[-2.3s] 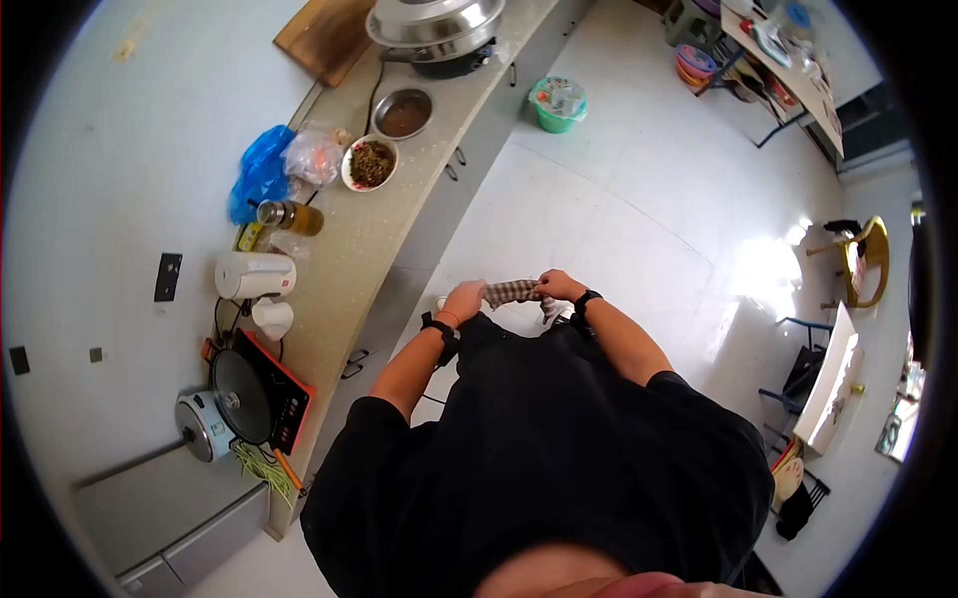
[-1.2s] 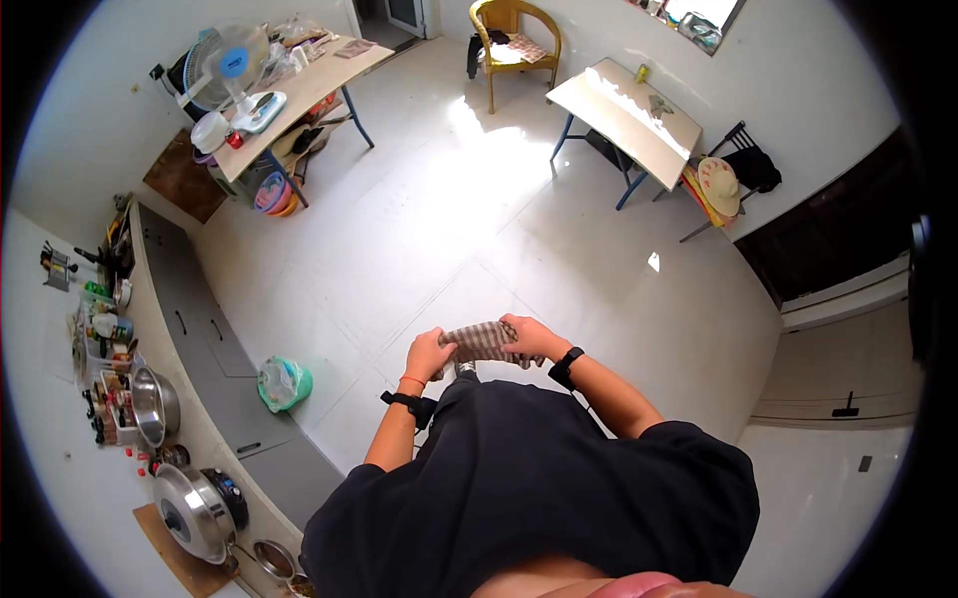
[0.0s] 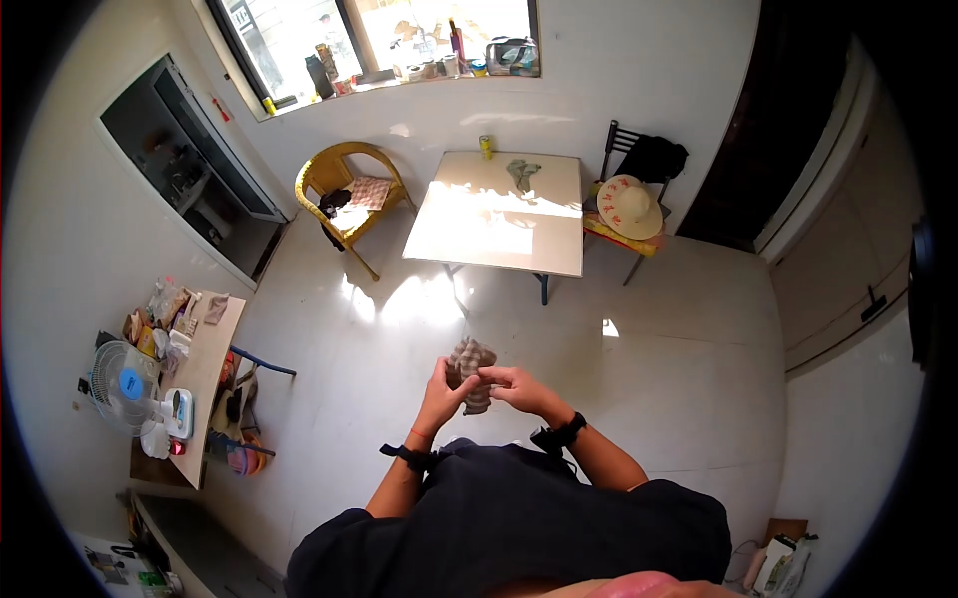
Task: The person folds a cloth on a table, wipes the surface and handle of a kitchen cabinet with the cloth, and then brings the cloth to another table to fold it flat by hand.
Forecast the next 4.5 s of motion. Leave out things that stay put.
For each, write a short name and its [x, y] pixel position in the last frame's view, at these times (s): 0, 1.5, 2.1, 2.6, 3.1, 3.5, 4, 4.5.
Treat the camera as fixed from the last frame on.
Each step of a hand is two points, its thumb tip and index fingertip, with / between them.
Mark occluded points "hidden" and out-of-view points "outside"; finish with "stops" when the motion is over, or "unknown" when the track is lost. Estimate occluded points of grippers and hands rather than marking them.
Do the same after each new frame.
brown and beige striped cloth: [472, 371] [506, 228] [507, 227] [510, 242] [560, 241] [559, 244] [491, 235] [479, 234]
left hand: [476, 375]/[465, 363] [497, 228]/[501, 223] [509, 233]/[513, 231] [509, 253]/[515, 249] [558, 249]/[566, 247] [555, 247]/[560, 244] [492, 237]/[493, 235] [484, 242]/[484, 238]
right hand: [489, 392]/[476, 370] [506, 231]/[508, 226] [516, 233]/[516, 233] [519, 250]/[519, 247] [568, 255]/[567, 251] [562, 262]/[564, 258] [500, 247]/[500, 244] [488, 242]/[488, 238]

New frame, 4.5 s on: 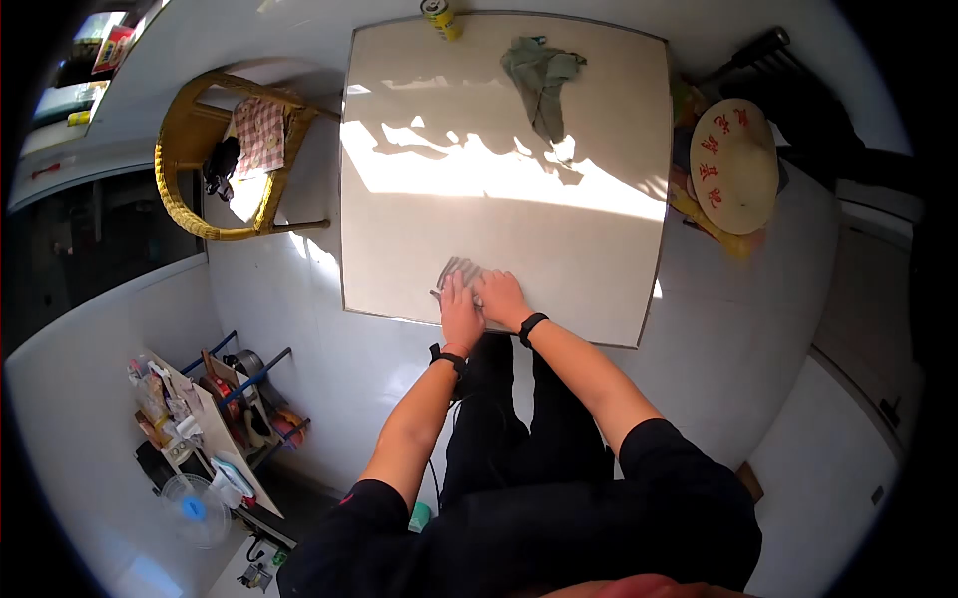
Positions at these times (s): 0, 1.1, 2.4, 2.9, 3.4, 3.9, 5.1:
brown and beige striped cloth: [461, 278] [599, 303] [400, 128] [402, 110] [401, 105] [430, 247] [508, 430]
left hand: [473, 303]/[472, 292] [582, 325]/[596, 314] [401, 153]/[402, 134] [404, 129]/[405, 114] [405, 132]/[411, 116] [424, 269]/[430, 255] [485, 429]/[483, 418]
right hand: [482, 298]/[481, 289] [604, 323]/[614, 317] [408, 149]/[411, 140] [417, 127]/[419, 126] [409, 119]/[414, 115] [439, 275]/[442, 271] [505, 444]/[526, 421]

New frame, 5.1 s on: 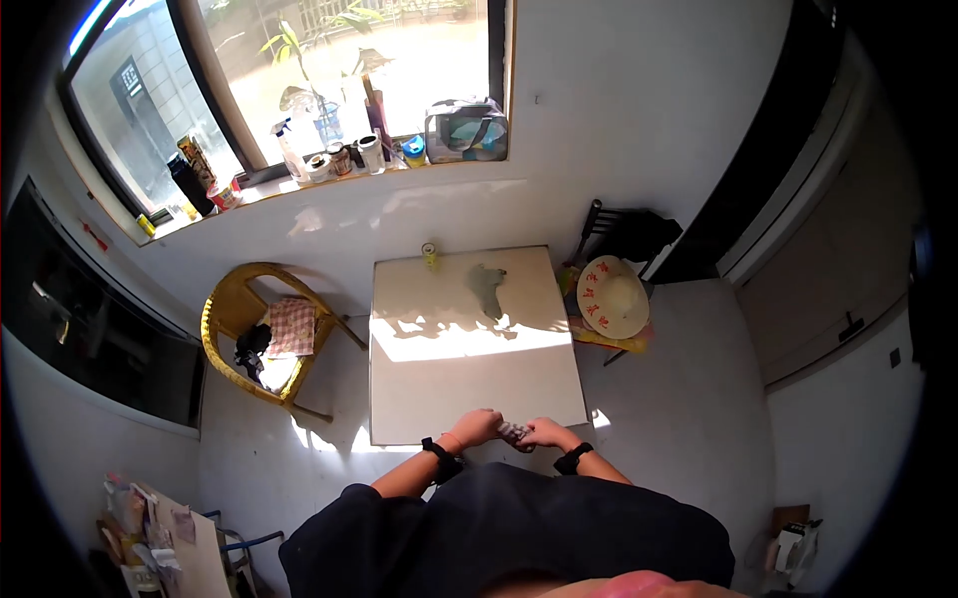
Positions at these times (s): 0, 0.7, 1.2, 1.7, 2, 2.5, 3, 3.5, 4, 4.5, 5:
brown and beige striped cloth: [513, 434] [667, 462] [708, 398] [745, 350] [755, 328] [778, 297] [770, 235] [725, 147] [727, 99] [732, 114] [738, 114]
left hand: [499, 429]/[496, 425] [668, 447]/[673, 438] [707, 383]/[719, 372] [758, 337]/[768, 332] [762, 315]/[766, 310] [773, 302]/[765, 294] [748, 215]/[749, 215] [703, 135]/[702, 131] [719, 100]/[716, 83] [730, 120]/[736, 108] [732, 122]/[733, 117]
right hand: [515, 445]/[524, 436] [662, 468]/[657, 463] [715, 403]/[704, 407] [724, 364]/[726, 354] [749, 335]/[746, 331] [792, 299]/[788, 295] [786, 235]/[784, 230] [742, 155]/[743, 150] [727, 101]/[735, 88] [734, 119]/[739, 104] [739, 118]/[746, 101]

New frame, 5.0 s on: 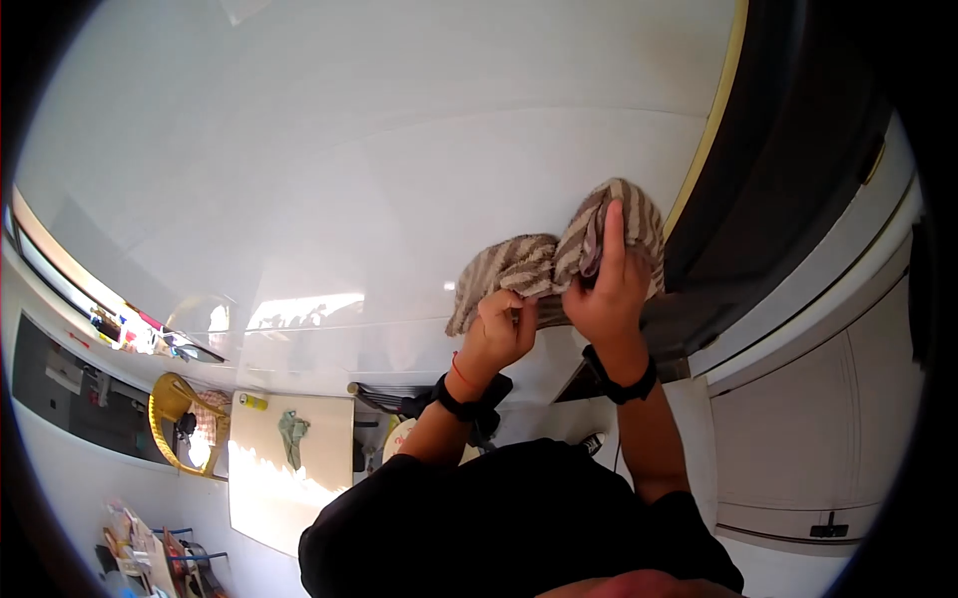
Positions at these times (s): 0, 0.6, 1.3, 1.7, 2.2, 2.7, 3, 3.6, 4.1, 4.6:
brown and beige striped cloth: [558, 262] [568, 206] [599, 210] [615, 208] [663, 170] [682, 146] [693, 126] [631, 236] [427, 250] [354, 288]
left hand: [533, 295]/[519, 288] [561, 266]/[546, 220] [580, 274]/[578, 226] [593, 286]/[581, 242] [662, 249]/[649, 201] [684, 251]/[684, 216] [698, 244]/[699, 201] [665, 280]/[665, 242] [426, 261]/[414, 230] [358, 294]/[346, 273]
right hand: [580, 264]/[602, 202] [579, 239]/[597, 148] [640, 192]/[714, 122] [654, 187]/[702, 101] [693, 191]/[719, 97] [716, 174]/[732, 77] [713, 163]/[726, 68] [642, 260]/[674, 199] [424, 287]/[430, 208] [361, 315]/[333, 265]

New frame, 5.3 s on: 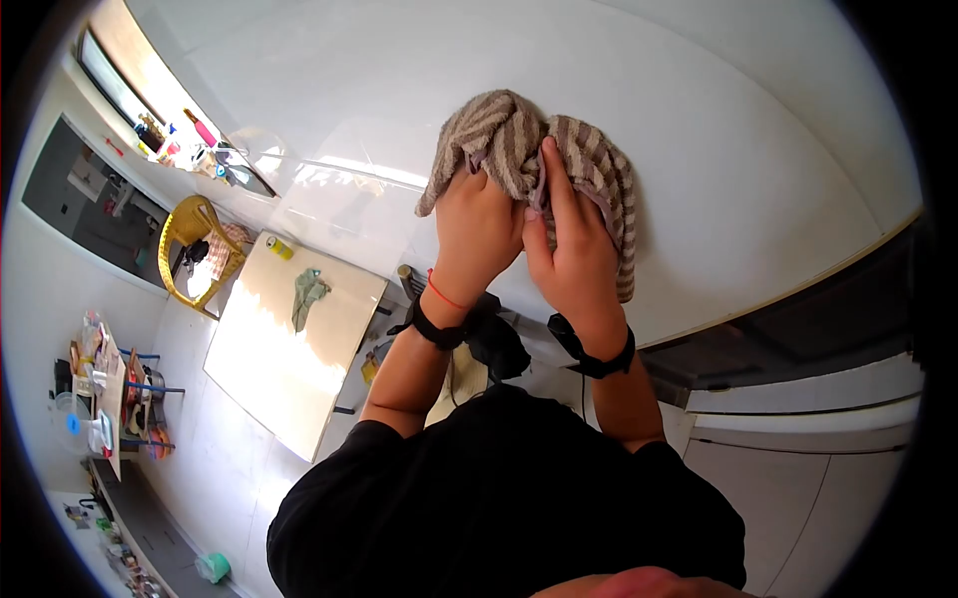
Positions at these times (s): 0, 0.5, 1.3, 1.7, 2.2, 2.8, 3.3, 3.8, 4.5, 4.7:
brown and beige striped cloth: [531, 167] [540, 186] [557, 177] [549, 172] [544, 193] [547, 203] [566, 203] [609, 216] [706, 127] [713, 117]
left hand: [525, 192]/[528, 160] [527, 215]/[532, 183] [499, 161]/[486, 114] [499, 158]/[484, 105] [513, 168]/[497, 119] [519, 191]/[507, 146] [516, 200]/[512, 158] [588, 231]/[578, 186] [701, 164]/[709, 121] [734, 161]/[747, 118]
right hand: [534, 211]/[548, 143] [538, 221]/[551, 157] [595, 246]/[622, 191] [581, 258]/[604, 227] [581, 283]/[598, 285] [575, 276]/[582, 263] [592, 246]/[609, 218] [638, 262]/[650, 239] [715, 180]/[758, 135] [725, 175]/[774, 141]

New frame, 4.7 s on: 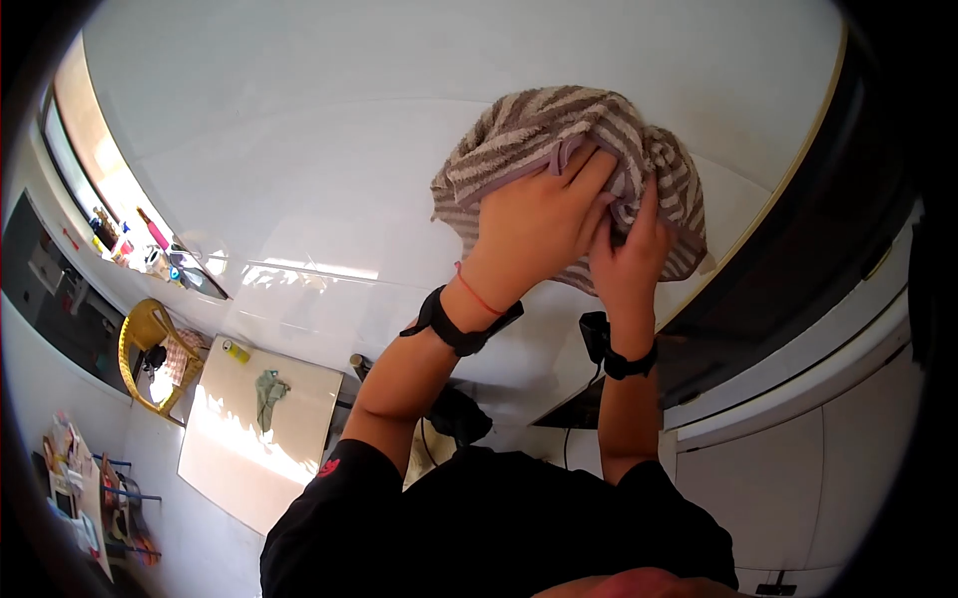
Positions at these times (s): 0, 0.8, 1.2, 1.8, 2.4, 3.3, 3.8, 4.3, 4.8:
brown and beige striped cloth: [576, 161] [585, 143] [585, 216] [564, 287] [669, 229] [619, 319] [623, 336] [567, 294] [444, 304]
left hand: [598, 191]/[599, 153] [567, 139]/[548, 93] [588, 174]/[573, 129] [555, 300]/[557, 277] [673, 242]/[672, 198] [631, 343]/[637, 316] [606, 350]/[605, 325] [549, 304]/[545, 278] [433, 298]/[417, 284]
right hand: [602, 205]/[638, 161] [608, 145]/[643, 84] [631, 174]/[681, 138] [565, 297]/[601, 272] [686, 254]/[742, 236] [623, 339]/[638, 316] [644, 348]/[668, 328] [581, 324]/[606, 296] [459, 332]/[452, 308]

